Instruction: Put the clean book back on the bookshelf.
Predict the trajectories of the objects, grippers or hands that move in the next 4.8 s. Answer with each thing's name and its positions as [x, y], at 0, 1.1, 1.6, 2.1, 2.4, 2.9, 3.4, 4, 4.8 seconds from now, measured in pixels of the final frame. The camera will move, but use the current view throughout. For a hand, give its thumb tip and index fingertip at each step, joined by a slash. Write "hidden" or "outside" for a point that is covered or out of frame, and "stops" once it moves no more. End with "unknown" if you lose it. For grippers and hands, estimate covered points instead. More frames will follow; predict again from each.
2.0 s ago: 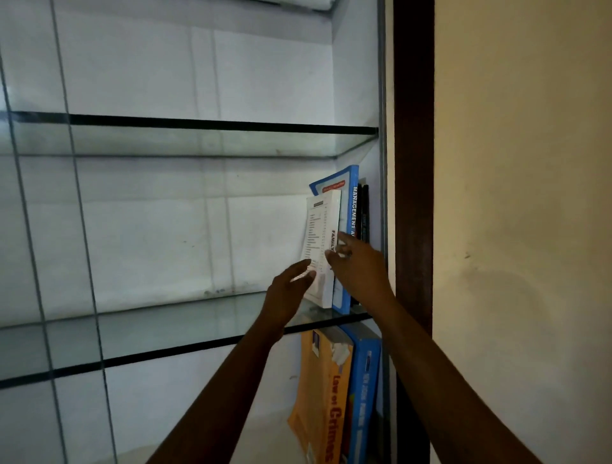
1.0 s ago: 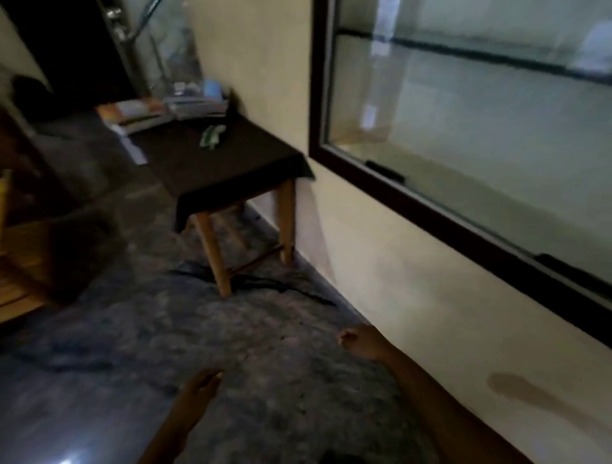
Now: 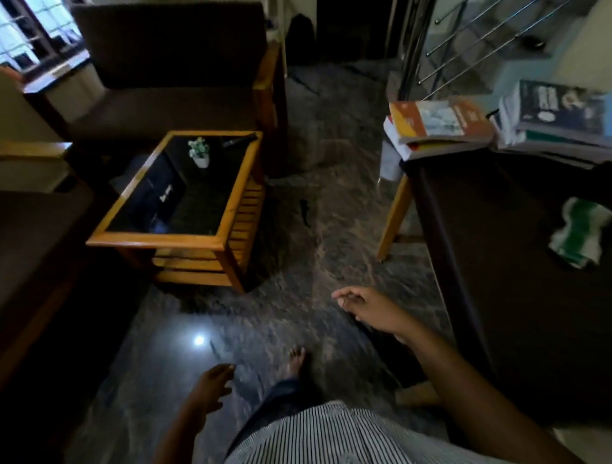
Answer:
brown-orange Applied Costing book: [440, 120] [431, 127] [434, 103] [438, 114] [443, 117] [416, 219] outside hidden hidden
blue Robin Sharma paperback: hidden hidden [424, 73] [428, 85] [441, 64] [478, 134] outside hidden hidden
left hand: [235, 352]/[241, 355] [429, 108]/[430, 110] [449, 77]/[450, 88] [432, 103]/[445, 98] [442, 87]/[456, 77] [477, 160]/[504, 147] outside unknown
right hand: [346, 294]/[340, 292] [437, 114]/[443, 115] [446, 80]/[449, 89] [431, 103]/[460, 101] [446, 107]/[480, 100] [414, 213]/[450, 223] outside unknown

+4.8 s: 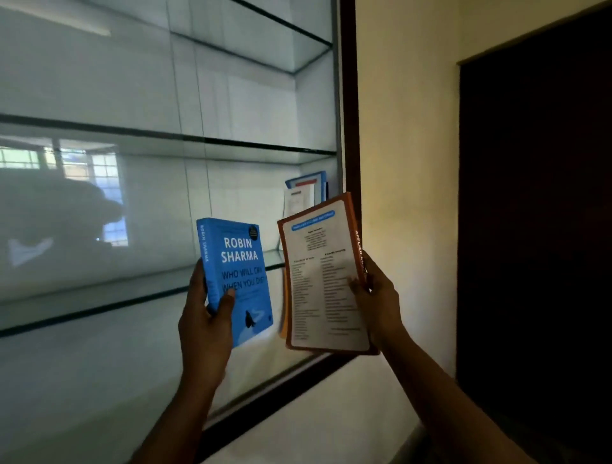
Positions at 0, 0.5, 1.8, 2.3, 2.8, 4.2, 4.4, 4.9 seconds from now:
brown-orange Applied Costing book: [323, 277] [294, 206] [302, 211] stops
blue Robin Sharma paperback: [236, 280] [270, 200] [289, 226] [285, 231] stops
left hand: [232, 279]/[208, 247] [273, 207]/[256, 187] [293, 248]/[283, 225] [294, 263]/[285, 254] unknown
right hand: [346, 267]/[347, 251] [307, 208]/[309, 198] [292, 211]/[296, 206] [294, 256]/[292, 249] outside unknown

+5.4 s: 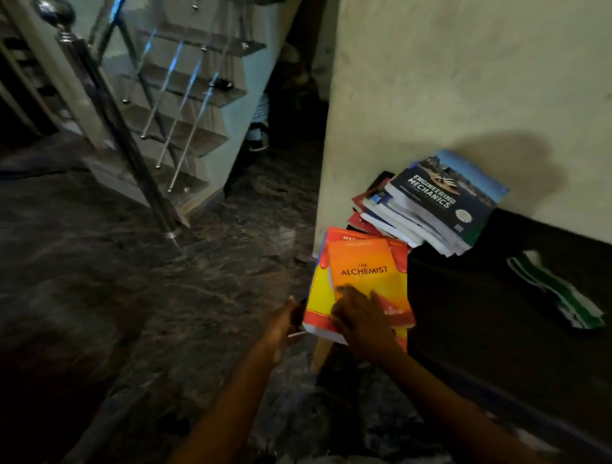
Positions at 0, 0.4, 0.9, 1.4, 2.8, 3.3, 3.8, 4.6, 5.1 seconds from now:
orange The Alchemist paperback: [368, 279] [374, 282] [383, 293] [380, 291] outside hidden hidden hidden hidden
red and yellow Mathematics I textbook: [349, 289] [350, 292] [352, 287] [348, 285] outside hidden hidden hidden hidden
left hand: [294, 300]/[309, 309] [326, 298]/[322, 295] [322, 296]/[320, 291] [330, 295]/[333, 288] outside unknown
right hand: [335, 320]/[335, 317] [343, 297]/[366, 276] [365, 306]/[372, 276] [361, 307]/[368, 273] outside unknown

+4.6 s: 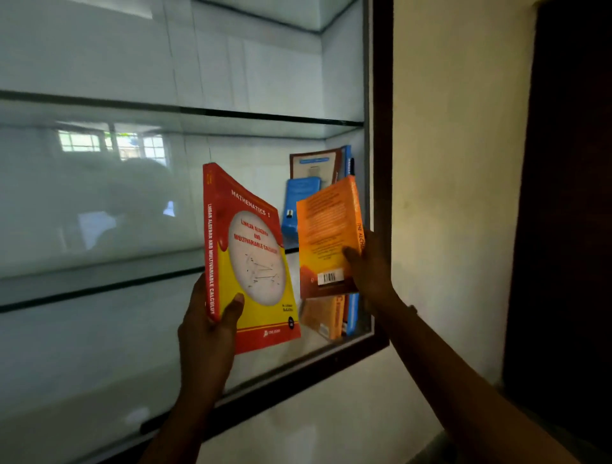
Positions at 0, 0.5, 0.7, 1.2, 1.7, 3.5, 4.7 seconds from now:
orange The Alchemist paperback: [330, 237] [302, 201] [301, 201] [305, 204] [304, 202] hidden hidden
red and yellow Mathematics I textbook: [251, 260] [273, 197] [275, 195] [275, 176] [287, 192] [298, 196] [298, 196]
left hand: [242, 288]/[221, 260] [277, 219]/[255, 200] [280, 216]/[259, 197] [287, 207]/[267, 188] [298, 220]/[284, 199] [267, 283]/[262, 274] unknown
right hand: [345, 242]/[351, 228] [307, 214]/[315, 203] [306, 214]/[314, 202] [304, 214]/[310, 203] [304, 208]/[311, 215] [279, 274]/[270, 268] unknown

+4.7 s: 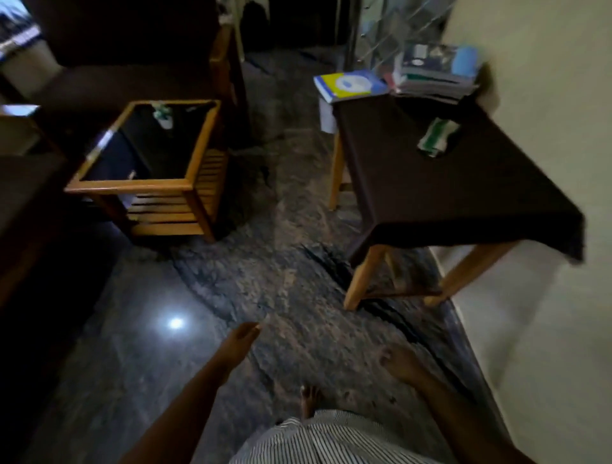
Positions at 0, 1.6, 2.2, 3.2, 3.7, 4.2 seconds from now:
blue and yellow Mathematics II textbook: [351, 85] [338, 42] [343, 47] [386, 58] [384, 54] [322, 56]
Engineering Mechanics textbook: [438, 60] [438, 60] [438, 60] [437, 65] [424, 51] [379, 70]
left hand: [258, 327]/[262, 325] [333, 45]/[338, 63] [343, 54]/[344, 62] [422, 55]/[434, 57] [420, 33]/[430, 37] [380, 50]/[394, 48]
right hand: [374, 348]/[369, 349] [344, 53]/[344, 71] [348, 59]/[351, 69] [400, 51]/[402, 60] [393, 57]/[395, 68] [324, 84]/[318, 91]

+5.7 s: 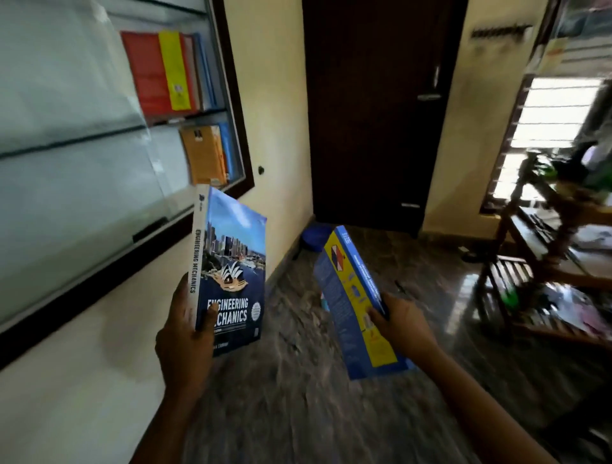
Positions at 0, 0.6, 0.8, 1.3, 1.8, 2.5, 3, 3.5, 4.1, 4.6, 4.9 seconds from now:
blue and yellow Mathematics II textbook: [356, 306] [278, 134] [258, 87] outside outside outside outside outside stops
Engineering Mechanics textbook: [229, 273] [218, 100] [210, 56] outside outside outside outside outside outside outside outside
left hand: [221, 287]/[187, 265] [210, 122]/[185, 101] [203, 75]/[178, 49] outside outside outside outside outside outside outside outside
right hand: [366, 294]/[375, 294] [286, 124]/[287, 117] [268, 82]/[269, 73] outside outside outside outside outside outside outside outside

